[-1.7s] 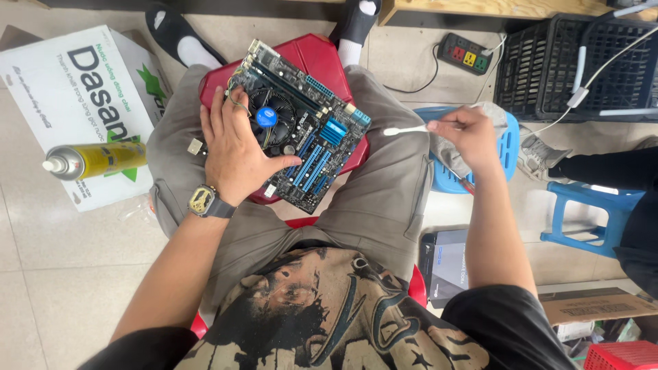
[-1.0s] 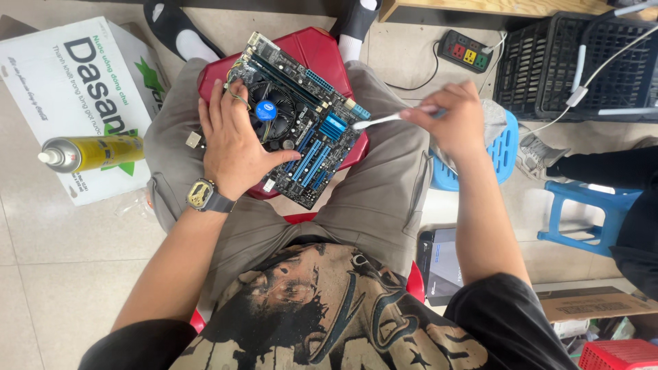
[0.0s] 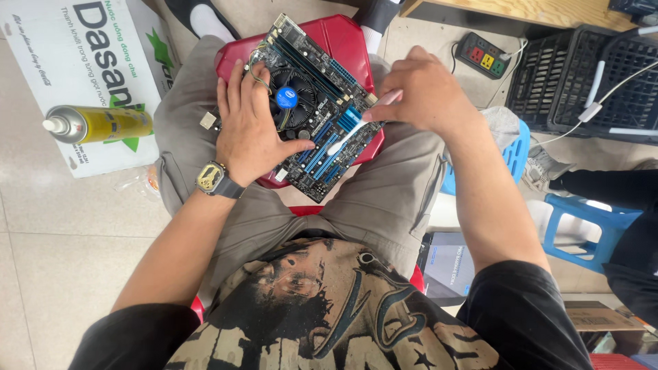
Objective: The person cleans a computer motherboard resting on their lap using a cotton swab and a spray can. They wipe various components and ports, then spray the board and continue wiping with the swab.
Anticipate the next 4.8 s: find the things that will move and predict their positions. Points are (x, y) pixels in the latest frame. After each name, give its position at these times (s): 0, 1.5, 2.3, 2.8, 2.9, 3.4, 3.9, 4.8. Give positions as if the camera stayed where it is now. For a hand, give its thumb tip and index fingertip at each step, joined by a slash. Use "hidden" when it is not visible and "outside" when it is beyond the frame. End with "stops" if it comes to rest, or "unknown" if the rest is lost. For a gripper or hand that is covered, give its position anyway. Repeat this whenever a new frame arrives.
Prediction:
white toothbrush: (364, 121) (395, 125) (388, 150) (380, 161) (391, 154) (404, 154) (412, 158) (400, 159)
left hand: (315, 148)/(265, 74) (320, 137)/(260, 75) (312, 194)/(261, 129) (314, 187)/(264, 134) (314, 187)/(263, 132) (312, 187)/(262, 132) (299, 191)/(261, 123) (286, 178)/(246, 122)
right hand: (365, 122)/(386, 109) (403, 124)/(419, 127) (406, 169)/(406, 171) (394, 178)/(400, 180) (405, 172)/(410, 173) (419, 172)/(424, 183) (427, 171)/(434, 177) (407, 157)/(420, 153)

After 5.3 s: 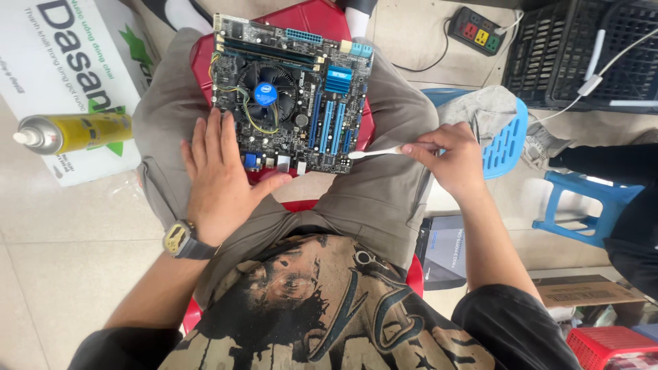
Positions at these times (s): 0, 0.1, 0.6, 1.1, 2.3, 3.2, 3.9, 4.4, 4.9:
white toothbrush: (397, 151) (395, 146) (395, 157) (392, 136) (364, 124) (388, 103) (385, 121) (389, 115) (418, 68)
left hand: (290, 176)/(228, 115) (292, 176)/(228, 115) (288, 174)/(230, 120) (290, 176)/(228, 111) (274, 154)/(221, 85) (271, 155)/(224, 85) (272, 155)/(226, 87) (272, 154)/(226, 87) (319, 152)/(302, 110)
right hand: (404, 149)/(413, 149) (403, 143)/(416, 139) (404, 157)/(411, 152) (403, 134)/(418, 129) (373, 123)/(393, 105) (393, 101)/(414, 86) (393, 119)/(411, 107) (400, 114)/(420, 104) (419, 92)/(407, 93)

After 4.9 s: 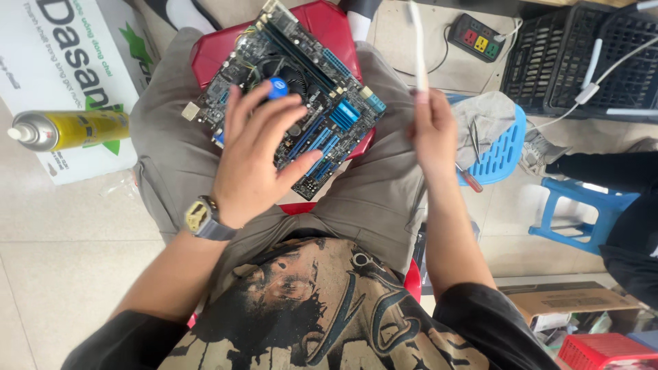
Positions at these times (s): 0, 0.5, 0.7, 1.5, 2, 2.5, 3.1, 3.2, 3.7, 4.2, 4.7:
black motherboard with fan: (288, 103) (288, 103) (288, 103) (296, 101) (303, 99) (302, 101) (296, 96) (296, 96) (284, 98) stops
white toothbrush: (421, 70) (493, 143) (491, 152) (485, 149) stops
dark metal tweezers: (474, 139) (474, 139) (474, 139) (474, 139) (474, 139) (479, 126) (479, 94) (479, 86) (361, 98) (351, 99) (351, 99)
left hand: (321, 152)/(305, 109) (320, 203)/(318, 178) (331, 183)/(331, 158) (360, 88)/(353, 87) (361, 84)/(356, 87) (360, 89)/(363, 83) (351, 140)/(346, 117) (348, 141)/(340, 118) (350, 171)/(338, 137) (345, 165)/(339, 137) (344, 156)/(339, 126)
right hand: (421, 94)/(409, 95) (483, 155)/(487, 159) (479, 160)/(497, 158) (370, 93)/(376, 76) (371, 102)/(378, 83) (472, 129)/(487, 122) (488, 105)/(481, 99) (478, 95)/(459, 86) (362, 108)/(366, 102) (356, 103)/(360, 97) (353, 105)/(358, 101)

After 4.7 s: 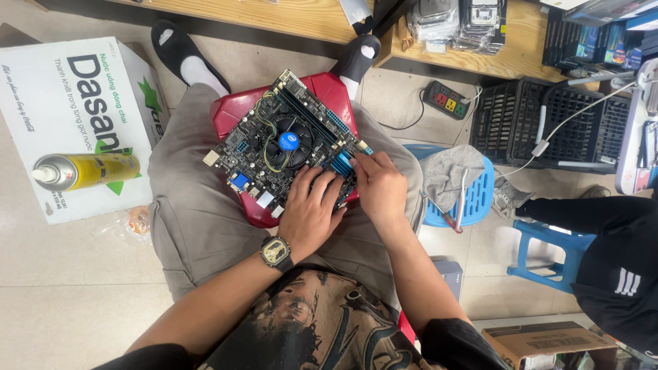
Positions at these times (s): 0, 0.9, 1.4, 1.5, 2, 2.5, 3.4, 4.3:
right hand: (352, 160)/(356, 156) (351, 160)/(357, 156) (351, 159)/(359, 161) (352, 158)/(360, 162) (351, 161)/(358, 162) (353, 160)/(359, 162) (367, 166)/(380, 173) (352, 192)/(359, 193)

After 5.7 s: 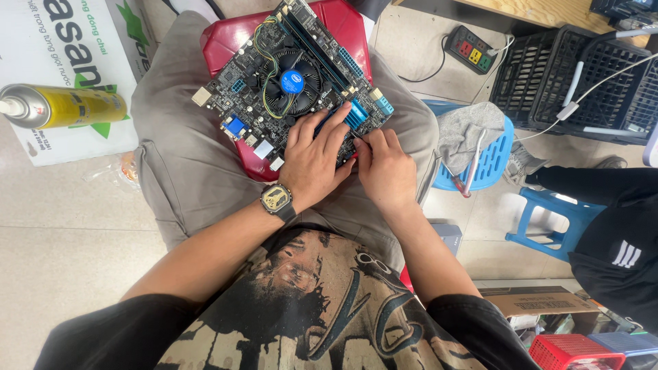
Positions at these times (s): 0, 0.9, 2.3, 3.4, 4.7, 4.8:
left hand: (351, 156)/(348, 127) (348, 158)/(344, 108) stops

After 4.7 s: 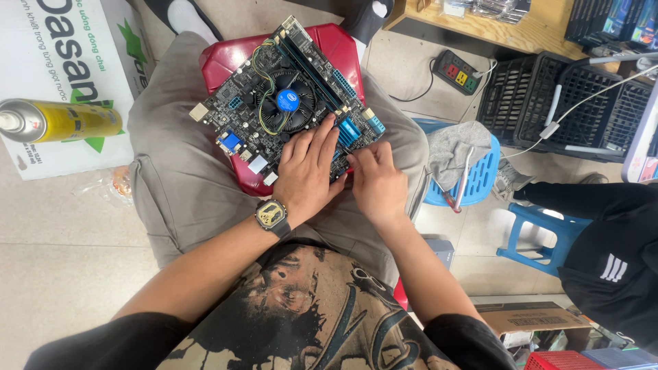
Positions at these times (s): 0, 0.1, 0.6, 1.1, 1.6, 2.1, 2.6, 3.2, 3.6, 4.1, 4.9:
white toothbrush: (464, 177) (464, 177) (464, 177) (464, 177) (481, 174) (474, 180) (484, 189) (302, 230) (197, 225) (243, 193) (265, 189)
yellow spray can: (61, 120) (61, 120) (61, 120) (61, 120) (61, 120) (61, 120) (61, 120) (41, 136) (140, 154) (202, 162) (214, 156)
left hand: (341, 174)/(336, 130) (341, 174)/(336, 130) (342, 174)/(336, 129) (346, 171)/(347, 143) (347, 172)/(349, 151) (270, 175)/(254, 147) (57, 130)/outside (98, 124)/outside (187, 161)/(112, 85) (240, 167)/(205, 100) (248, 161)/(219, 100)
right hand: (348, 157)/(358, 160) (349, 156)/(358, 159) (349, 155)/(356, 157) (453, 164)/(450, 166) (459, 166)/(472, 159) (458, 188)/(464, 185) (476, 184)/(474, 195) (382, 167)/(388, 169) (267, 204)/(275, 144) (275, 188)/(265, 136) (284, 185)/(269, 137)

